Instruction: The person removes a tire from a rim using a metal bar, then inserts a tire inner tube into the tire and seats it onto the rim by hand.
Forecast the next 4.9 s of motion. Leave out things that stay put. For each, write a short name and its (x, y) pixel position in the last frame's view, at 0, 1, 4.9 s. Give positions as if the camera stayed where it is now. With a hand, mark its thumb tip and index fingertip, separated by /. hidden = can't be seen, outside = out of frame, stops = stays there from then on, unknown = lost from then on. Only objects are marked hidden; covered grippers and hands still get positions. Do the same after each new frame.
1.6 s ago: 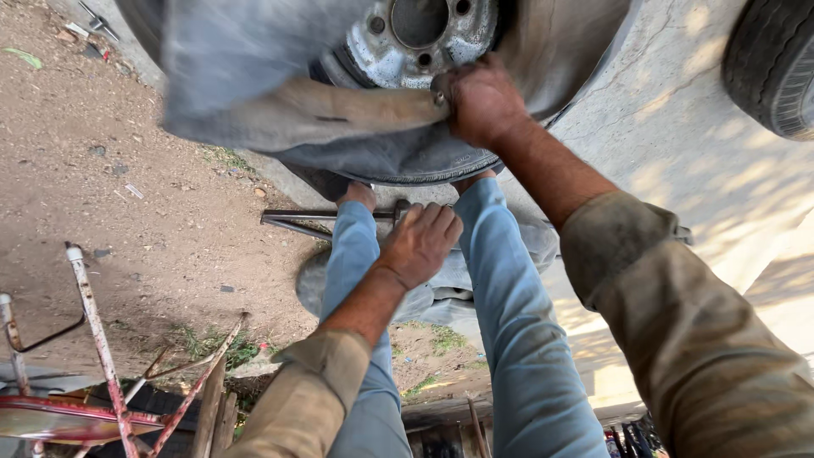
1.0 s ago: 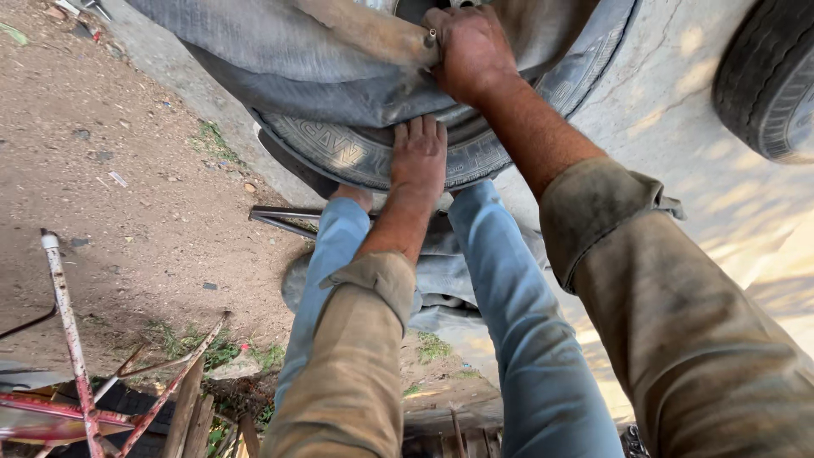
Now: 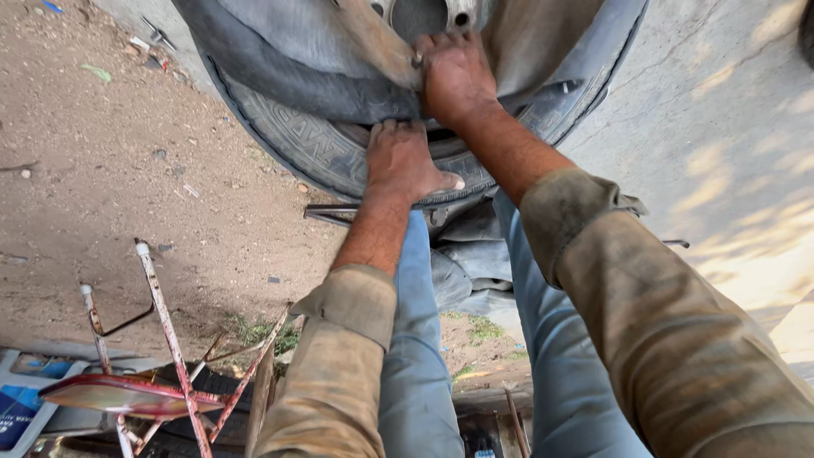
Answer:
grey rubber inner tube: (388, 61) (412, 76) (409, 65)
black tire on steel rim: (420, 32) (420, 50) (440, 40)
left hand: (457, 185)/(415, 124) (454, 204)/(423, 155) unknown
right hand: (422, 87)/(424, 49) (409, 140)/(415, 123) outside

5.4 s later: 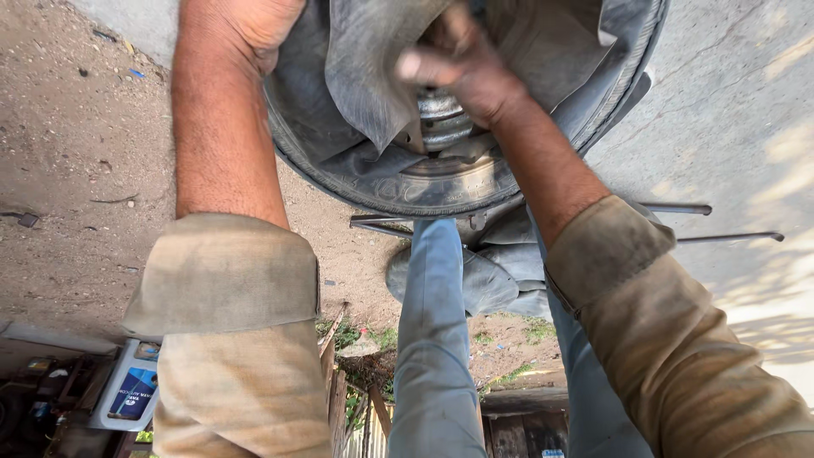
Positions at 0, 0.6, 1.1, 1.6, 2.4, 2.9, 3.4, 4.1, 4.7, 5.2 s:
grey rubber inner tube: (413, 70) (488, 68) (480, 70) (490, 69) (475, 70) (418, 68) (415, 42) (413, 23) outside (455, 34)
black tire on steel rim: (452, 57) (452, 57) (439, 68) (435, 73) (420, 72) (393, 72) (409, 71) (432, 33) (443, 20) (454, 19)
right hand: (403, 62)/outside (466, 17)/(467, 16) (424, 49)/(436, 35) (372, 79)/(408, 93) (391, 96)/(403, 84) outside unknown

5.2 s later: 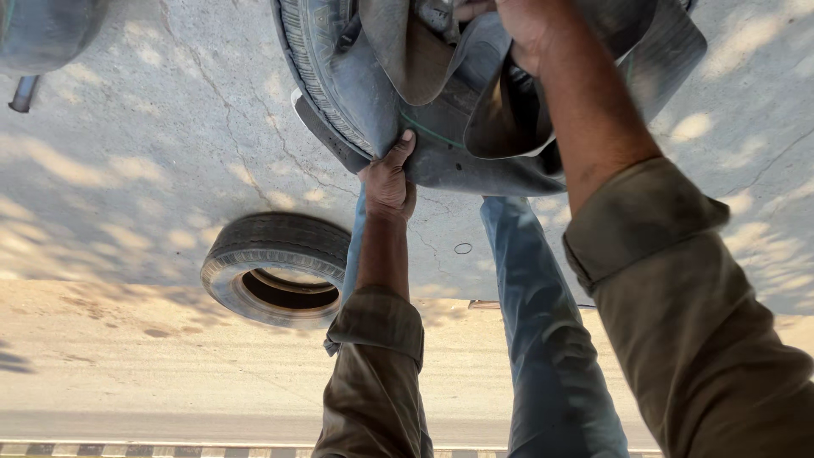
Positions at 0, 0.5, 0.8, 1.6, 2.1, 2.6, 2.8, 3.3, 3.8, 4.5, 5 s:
grey rubber inner tube: (490, 95) (501, 113) (502, 118) (586, 70) (577, 57) (541, 82) (566, 82) (576, 98) (570, 107) (567, 111) (580, 94)
black tire on steel rim: (458, 45) (460, 54) (465, 58) (456, 56) (492, 45) (474, 51) (471, 46) (468, 51) (463, 64) (462, 61) (471, 65)
left hand: (406, 134)/(397, 118) (381, 143)/(400, 127) (390, 143)/(415, 129) (437, 152)/(430, 107) (494, 201)/(460, 121) (475, 201)/(451, 121) (473, 202)/(448, 134) (494, 185)/(463, 144) (486, 202)/(455, 159) (454, 189)/(449, 152) (466, 192)/(451, 146)

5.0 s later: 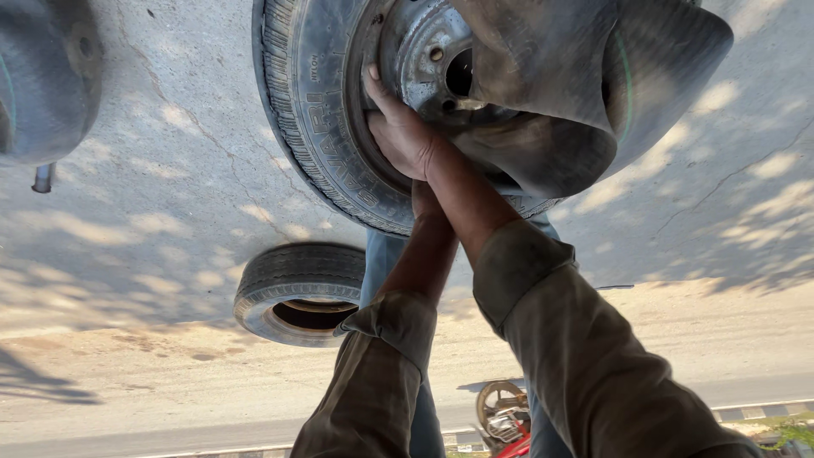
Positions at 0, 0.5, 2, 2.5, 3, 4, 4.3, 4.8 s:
grey rubber inner tube: (579, 89) (591, 69) (577, 76) (563, 76) (545, 76) stops
black tire on steel rim: (458, 74) (455, 74) (482, 61) (453, 88) (422, 62) (443, 79) (450, 86) (467, 87)
left hand: (473, 205)/(450, 159) (446, 165)/(432, 121) (435, 174)/(423, 148) (409, 154)/(390, 141) (348, 134)/(263, 126) (396, 153)/(357, 149) (422, 152)/(388, 152) (529, 188)/(567, 180)
right hand: (356, 83)/(355, 83) (510, 177)/(500, 87) (442, 161)/(451, 156) unknown

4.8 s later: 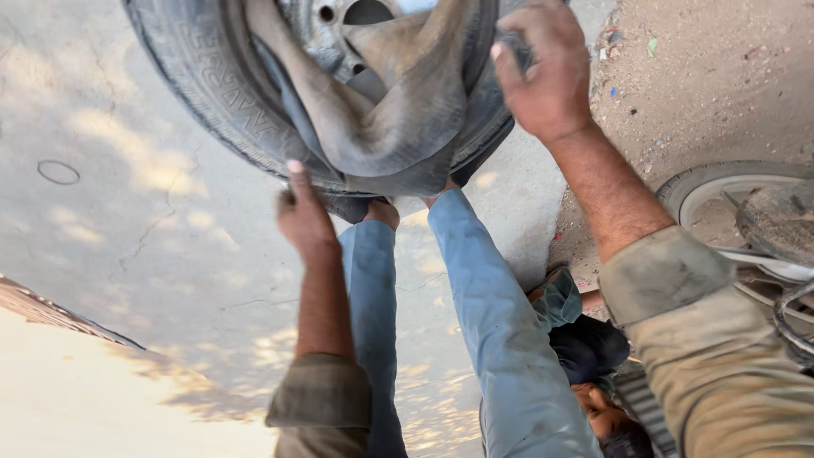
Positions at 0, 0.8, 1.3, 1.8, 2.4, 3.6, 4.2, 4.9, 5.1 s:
grey rubber inner tube: (388, 114) (324, 104) (342, 95) (343, 102) (382, 81) (361, 75) (357, 96) (336, 113) (339, 112)
black tire on steel rim: (356, 32) (356, 32) (371, 66) (377, 86) (379, 84) (375, 59) (361, 92) (358, 79) (357, 85)
left hand: (295, 163)/(311, 193) (280, 156)/(272, 137) (466, 162)/(419, 120) (377, 119)/(379, 116) (367, 98)/(367, 87) (397, 145)/(390, 130) (420, 224)/(387, 161) (428, 220)/(397, 163) (420, 221)/(390, 167)
right hand: (505, 52)/(509, 34) (374, 119)/(375, 66) (368, 78)/(389, 47) (402, 87)/(427, 55) (414, 130)/(421, 127) (402, 138)/(406, 120) (399, 167)/(407, 159) (381, 141)/(387, 97) (419, 155)/(418, 107)

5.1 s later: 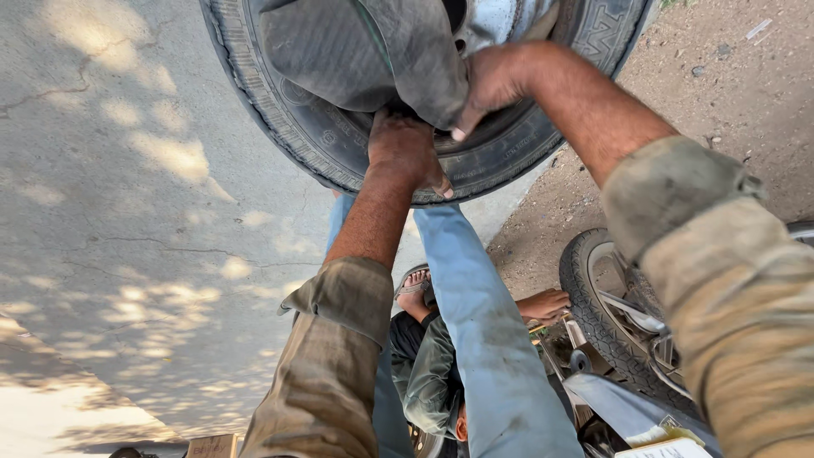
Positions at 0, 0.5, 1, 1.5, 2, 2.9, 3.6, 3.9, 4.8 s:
grey rubber inner tube: (369, 57) (370, 61) (387, 55) (387, 47) (395, 64) (381, 63) (364, 38) (370, 61) (363, 51)
left hand: (440, 201)/(420, 135) (439, 204)/(420, 142) (441, 200)/(424, 145) (440, 194)/(426, 145) (451, 197)/(419, 137) (454, 203)/(421, 144) (449, 180)/(420, 137) (450, 175)/(420, 140) (451, 187)/(421, 139)
right hand: (457, 135)/(465, 87) (433, 131)/(463, 106) (470, 134)/(468, 124) (497, 118)/(508, 100) (483, 114)/(492, 86) (438, 139)/(452, 132) (332, 75)/(346, 77) outside (367, 68)/(401, 46)

